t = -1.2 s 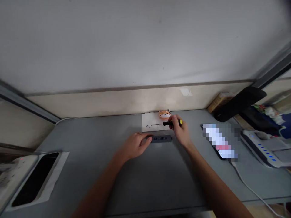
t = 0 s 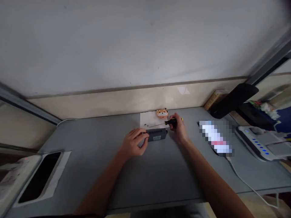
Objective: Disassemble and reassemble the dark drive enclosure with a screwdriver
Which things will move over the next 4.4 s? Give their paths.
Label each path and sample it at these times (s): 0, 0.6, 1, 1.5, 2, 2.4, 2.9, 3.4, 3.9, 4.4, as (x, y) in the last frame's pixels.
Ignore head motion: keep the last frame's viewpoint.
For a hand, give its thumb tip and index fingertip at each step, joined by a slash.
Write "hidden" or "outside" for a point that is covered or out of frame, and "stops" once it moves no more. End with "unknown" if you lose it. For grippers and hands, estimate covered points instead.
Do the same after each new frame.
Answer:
black and yellow screwdriver: (169, 122) (169, 121) (177, 122) (175, 124) (176, 124) (175, 124) (161, 123) (160, 124) (162, 123) (169, 121)
left hand: (145, 137)/(149, 138) (148, 138)/(154, 134) (148, 135)/(152, 134) (153, 134)/(154, 135) (156, 136)/(158, 134) (154, 136)/(158, 135) (155, 140)/(161, 135) (147, 138)/(155, 134) (145, 137)/(149, 135) (147, 133)/(150, 132)
right hand: (174, 112)/(170, 120) (172, 111)/(168, 120) (182, 110)/(180, 118) (178, 112)/(178, 120) (178, 112)/(177, 119) (178, 113)/(178, 119) (163, 119)/(161, 122) (161, 120)/(161, 123) (163, 118)/(161, 122) (171, 113)/(168, 119)

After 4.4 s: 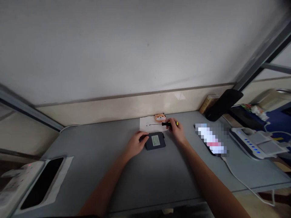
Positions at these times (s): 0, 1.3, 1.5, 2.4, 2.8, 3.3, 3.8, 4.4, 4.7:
black and yellow screwdriver: (166, 124) (165, 128) (165, 128) (160, 126) (162, 125) (160, 126) (166, 124) (175, 126) (175, 126)
dark enclosure cover with red lettering: hidden (154, 135) (155, 135) (156, 141) stops
left hand: (147, 136)/(149, 135) (141, 135)/(145, 135) (141, 137)/(147, 136) (145, 139)/(151, 135) (145, 142)/(152, 137) (150, 141)/(155, 137) (151, 140)/(155, 136) (153, 140)/(157, 135) (153, 140)/(157, 135)
right hand: (168, 116)/(166, 122) (167, 120)/(166, 126) (167, 119)/(166, 126) (160, 122)/(159, 125) (162, 120)/(161, 124) (161, 121)/(160, 125) (168, 118)/(167, 123) (178, 118)/(177, 122) (178, 117)/(177, 122)

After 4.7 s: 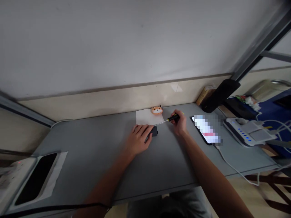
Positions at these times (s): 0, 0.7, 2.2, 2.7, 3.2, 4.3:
black and yellow screwdriver: (171, 119) (172, 113) hidden hidden outside (175, 141)
left hand: (150, 132)/(154, 127) (155, 135)/(159, 127) (121, 121)/(117, 115) (121, 122)/(116, 116) (145, 135)/(145, 127) (144, 129)/(147, 125)

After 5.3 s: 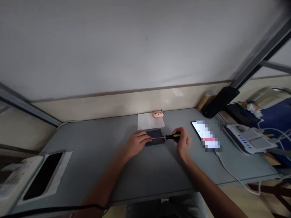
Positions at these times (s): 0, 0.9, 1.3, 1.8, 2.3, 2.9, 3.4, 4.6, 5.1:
black and yellow screwdriver: (170, 137) (177, 127) (166, 130) (164, 131) (162, 139) (170, 127) (173, 126) (164, 124) (171, 123)
dark drive enclosure body with circuit board: (154, 138) (154, 138) (144, 144) stops
dark enclosure cover with red lettering: (154, 137) (155, 137) (145, 143) stops
left hand: (150, 137)/(151, 140) (152, 138)/(152, 132) (142, 133)/(149, 133) (141, 133)/(149, 134) (143, 133)/(149, 134) (150, 135)/(151, 137) (138, 125)/(139, 126) (139, 125)/(141, 126) (146, 141)/(148, 133)
right hand: (182, 127)/(172, 135) (187, 115)/(178, 124) (170, 118)/(166, 129) (168, 121)/(164, 131) (163, 126)/(162, 138) (179, 116)/(173, 125) (181, 113)/(174, 123) (170, 115)/(165, 123) (178, 114)/(172, 122)

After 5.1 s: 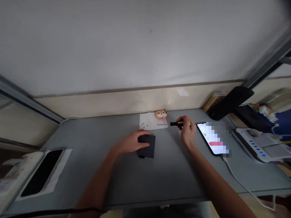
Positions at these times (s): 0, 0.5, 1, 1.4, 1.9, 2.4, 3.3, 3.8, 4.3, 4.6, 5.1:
black and yellow screwdriver: (175, 124) (185, 133) (177, 136) (175, 137) (163, 142) (178, 134) (171, 133) (178, 125) (168, 123) (153, 127) (155, 128)
dark drive enclosure body with circuit board: (146, 147) (155, 141) (155, 141) (156, 140) (152, 141) stops
dark enclosure cover with red lettering: (147, 146) (156, 140) (155, 140) (157, 139) (155, 140) (170, 137) (171, 139) (171, 137) (165, 136) (172, 135) (172, 135)
left hand: (148, 142)/(150, 133) (149, 132)/(147, 132) (140, 129)/(142, 127) (155, 148)/(159, 134) (149, 150)/(155, 131) (146, 148)/(153, 132) (152, 139)/(152, 140) (158, 124)/(159, 124) (144, 134)/(146, 135) stops
right hand: (184, 114)/(177, 123) (192, 117)/(183, 131) (179, 121)/(176, 136) (179, 125)/(174, 139) (160, 135)/(159, 145) (182, 119)/(174, 133) (180, 120)/(171, 131) (184, 113)/(177, 123) (166, 114)/(162, 128) (151, 116)/(151, 127) (155, 117)/(153, 129)

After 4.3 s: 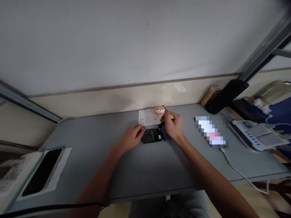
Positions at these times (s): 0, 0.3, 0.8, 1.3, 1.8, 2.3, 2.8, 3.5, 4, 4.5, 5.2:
black and yellow screwdriver: (167, 117) (153, 122) (155, 123) (156, 124) (156, 125) (157, 124) (156, 128) (158, 126) stops
dark enclosure cover with red lettering: (165, 130) (172, 128) stops
right hand: (165, 109)/(162, 123) (151, 111)/(151, 122) (155, 112)/(153, 124) (155, 114)/(153, 125) (155, 115)/(153, 126) (157, 115)/(153, 125) (155, 118)/(153, 128) (158, 116)/(155, 126) stops

